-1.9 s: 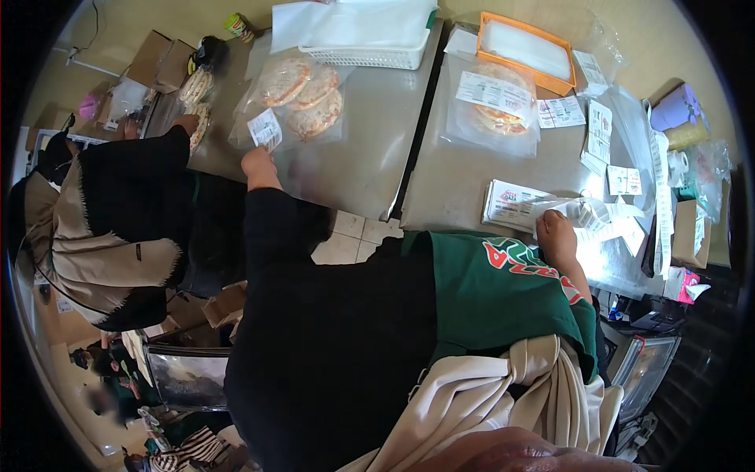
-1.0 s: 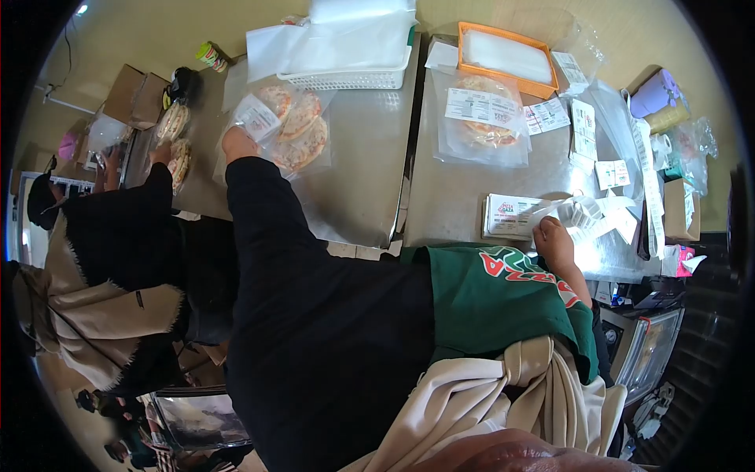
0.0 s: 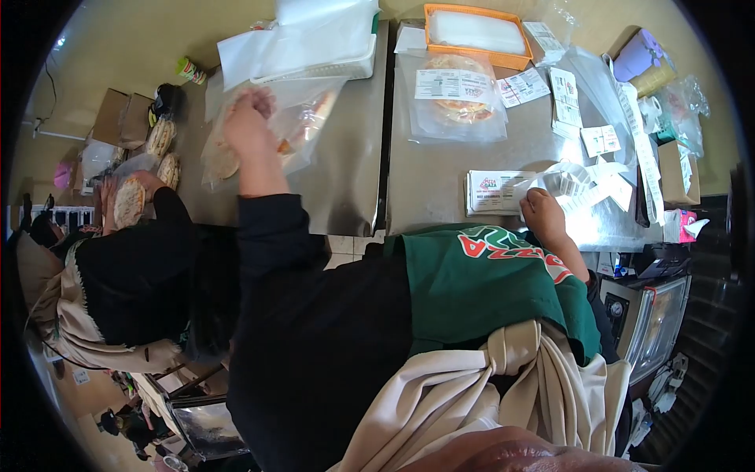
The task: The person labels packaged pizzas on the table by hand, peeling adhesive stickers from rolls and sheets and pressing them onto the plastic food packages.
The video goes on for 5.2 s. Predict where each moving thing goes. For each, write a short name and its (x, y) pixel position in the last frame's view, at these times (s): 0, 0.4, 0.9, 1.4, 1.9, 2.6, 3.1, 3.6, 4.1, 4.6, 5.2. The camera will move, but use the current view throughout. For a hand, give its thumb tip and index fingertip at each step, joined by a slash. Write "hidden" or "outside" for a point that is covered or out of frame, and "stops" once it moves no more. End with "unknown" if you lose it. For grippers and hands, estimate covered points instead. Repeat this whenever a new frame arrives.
white sticker backing strip: (554, 181) (558, 178) (569, 178) (590, 178) (586, 182) (581, 182) (582, 184) (575, 182) (568, 179) (562, 179) (553, 177)
printed paper pizza label: (297, 103) (358, 101) stops
pizza in clear plastic bag: (301, 118) (357, 120) stops
printed paper pizza label: (498, 192) (498, 192) (498, 192) (498, 192) (498, 192) (498, 192) (498, 192) (502, 193) (509, 194) (498, 171) (267, 169)
left hand: (245, 93)/(255, 90) (332, 140)/(319, 142) (369, 157)/(356, 162) (566, 223)/(570, 211) (518, 192)/(515, 190) (511, 199)/(506, 198) (507, 198)/(504, 173) (494, 179)/(490, 171) (501, 191)/(498, 175) (487, 165)/(486, 163) (267, 192)/(269, 193)
right hand: (525, 201)/(530, 204) (528, 205)/(533, 207) (555, 196)/(557, 208) (581, 186)/(574, 199) (587, 185)/(583, 199) (579, 190)/(575, 206) (579, 196)/(576, 210) (573, 194)/(569, 207) (568, 193)/(561, 203) (542, 202)/(544, 208) (541, 200)/(540, 205)

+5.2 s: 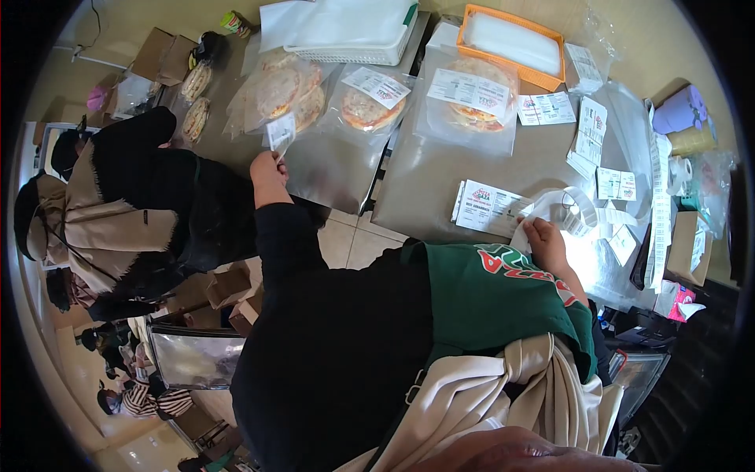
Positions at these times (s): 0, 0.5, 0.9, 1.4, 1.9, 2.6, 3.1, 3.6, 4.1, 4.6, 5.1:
white sticker backing strip: (547, 206) (549, 206) (550, 202) (553, 200) (550, 204) (558, 210) (564, 196) (552, 198) (551, 202) (543, 206) (535, 204)
printed paper pizza label: (281, 132) (266, 126) (277, 118) (274, 88) (304, 84) (364, 82) (372, 82) stops
pizza in clear plastic bag: (272, 92) (272, 92) (272, 92) (279, 86) (277, 88) (361, 99) (374, 100) stops
left hand: (275, 153)/(277, 154) (257, 137)/(262, 136) (268, 127)/(273, 127) (262, 95)/(269, 96) (242, 67)/(248, 70) (330, 106)/(330, 110) (526, 229)/(535, 215) (527, 232)/(531, 219) (526, 232)/(530, 223) (499, 207)/(496, 204) (498, 209)/(494, 208)
right hand: (528, 226)/(527, 231) (526, 226)/(523, 228) (526, 226)/(521, 226) (526, 227)/(522, 226) (527, 225)/(523, 227) (530, 225)/(526, 229) (562, 201)/(551, 210) (551, 220)/(544, 234) (546, 223)/(539, 235) (537, 227)/(532, 231) (529, 230)/(521, 232)

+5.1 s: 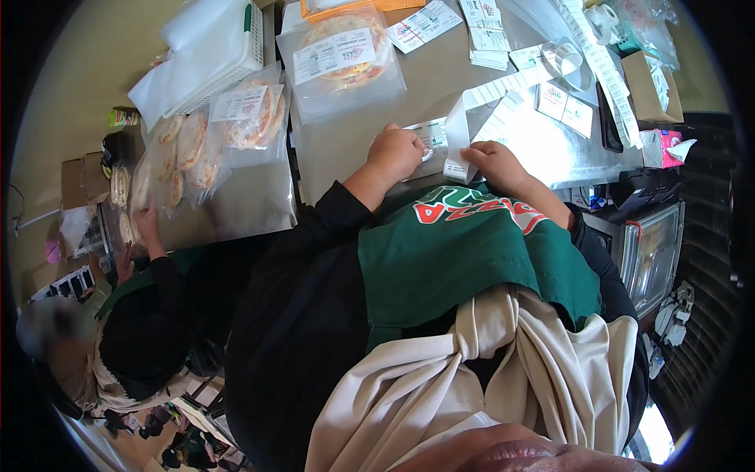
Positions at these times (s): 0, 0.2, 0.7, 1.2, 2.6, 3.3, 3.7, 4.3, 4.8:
white sticker backing strip: (459, 124) (459, 123) (460, 121) (469, 113) (472, 108) (472, 113) stops
printed paper pizza label: (429, 144) (429, 144) (426, 146) (426, 139) (418, 151) (379, 161) (315, 157) (272, 158) (170, 220)
left hand: (422, 149)/(418, 150) (423, 150)/(420, 150) (421, 152)/(407, 126) (408, 153)/(401, 131) (411, 140)/(403, 140) (371, 147)/(366, 141) (305, 156)/(307, 155) (301, 64)/(308, 71) (131, 122)/(146, 104)
right hand: (465, 153)/(460, 159) (467, 152)/(463, 159) (467, 154)/(467, 160) (475, 137)/(471, 145) (480, 126)/(471, 134) (478, 128)/(479, 142) stops

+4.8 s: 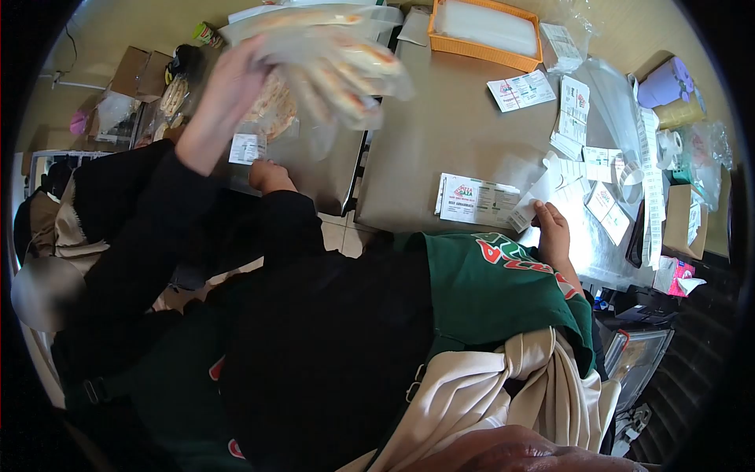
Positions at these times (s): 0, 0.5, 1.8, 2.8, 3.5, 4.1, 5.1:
printed paper pizza label: (247, 149) (248, 129) hidden (431, 83) stops
pizza in clear plastic bag: (267, 97) (267, 97) (280, 99) (429, 105) stops
printed paper pizza label: (478, 201) (478, 201) (478, 201) (478, 201) (478, 201) (478, 201) (498, 206)
left hand: (253, 37)/(274, 30) (209, 133)/(218, 133) (247, 69)/(254, 69) (521, 229)/(531, 218) (481, 203)/(479, 201) (485, 211)/(477, 205) (473, 186)/(472, 180)
right hand: (538, 202)/(534, 218) (537, 203)/(532, 219) (539, 201)/(530, 213) (548, 208)/(539, 221) stops

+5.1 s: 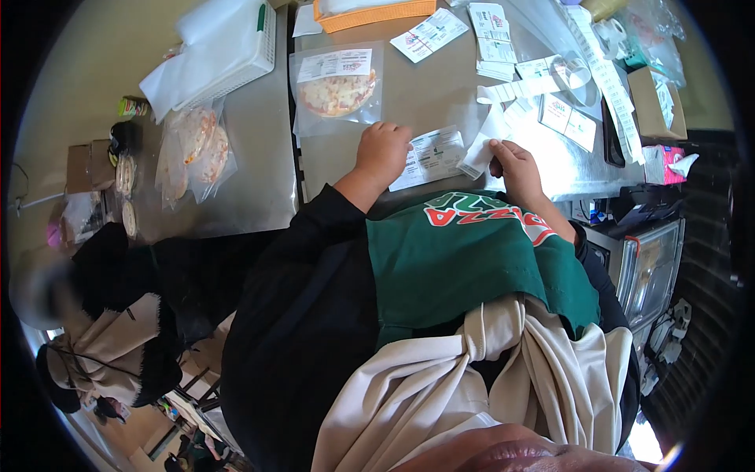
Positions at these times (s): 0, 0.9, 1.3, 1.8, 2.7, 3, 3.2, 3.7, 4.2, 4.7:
white sticker backing strip: (490, 130) (467, 133) (470, 134) (477, 133) (496, 132) (473, 142) (469, 137) (469, 122) (471, 121) (468, 112)
printed paper pizza label: (428, 158) (191, 174) (194, 148) (186, 138) (316, 70) stops
pizza in clear plastic bag: (196, 136) (196, 136) (196, 136) (194, 143) (322, 90) stops
left hand: (408, 147)/(404, 142) (201, 188)/(203, 185) (184, 154)/(190, 153) (159, 141)/(165, 139) (311, 115)/(315, 125) (451, 164)/(447, 142) (447, 159)/(442, 146) (461, 166)/(457, 152) (463, 166)/(461, 155) (463, 166)/(458, 150)
right hand: (494, 142)/(486, 155) (478, 143)/(469, 156) (482, 151)/(472, 165) (486, 147)/(477, 160) (504, 134)/(495, 150) (494, 126)/(487, 142) (499, 127)/(486, 142) (476, 137)/(478, 152) (477, 136)/(468, 149) (474, 143)/(476, 162)

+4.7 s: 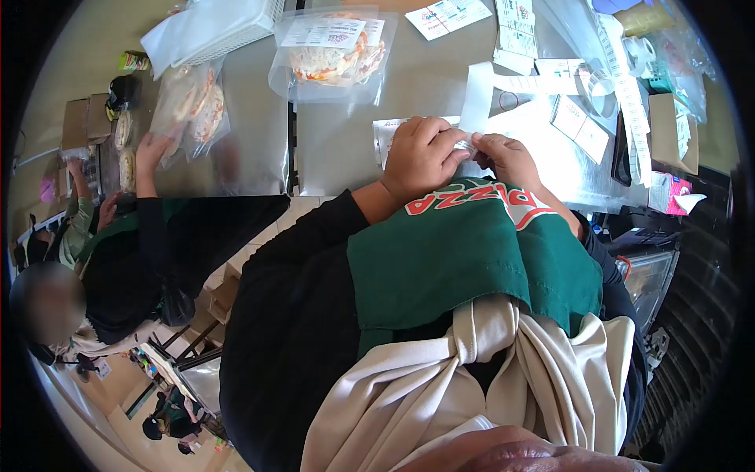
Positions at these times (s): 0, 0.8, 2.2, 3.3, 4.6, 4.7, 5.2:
white sticker backing strip: (477, 100) (497, 106) (502, 106) (495, 117) (496, 121) stops
printed paper pizza label: (389, 138) (389, 138) (432, 140) (175, 142) (173, 106) stops
left hand: (462, 157)/(460, 140) (423, 149)/(418, 148) (408, 140)/(403, 120) (175, 160)/(179, 162) (170, 126)/(169, 126) stops
right hand: (478, 135)/(477, 155) (490, 130)/(481, 145) (489, 133)/(482, 148) (492, 134)/(485, 146) stops

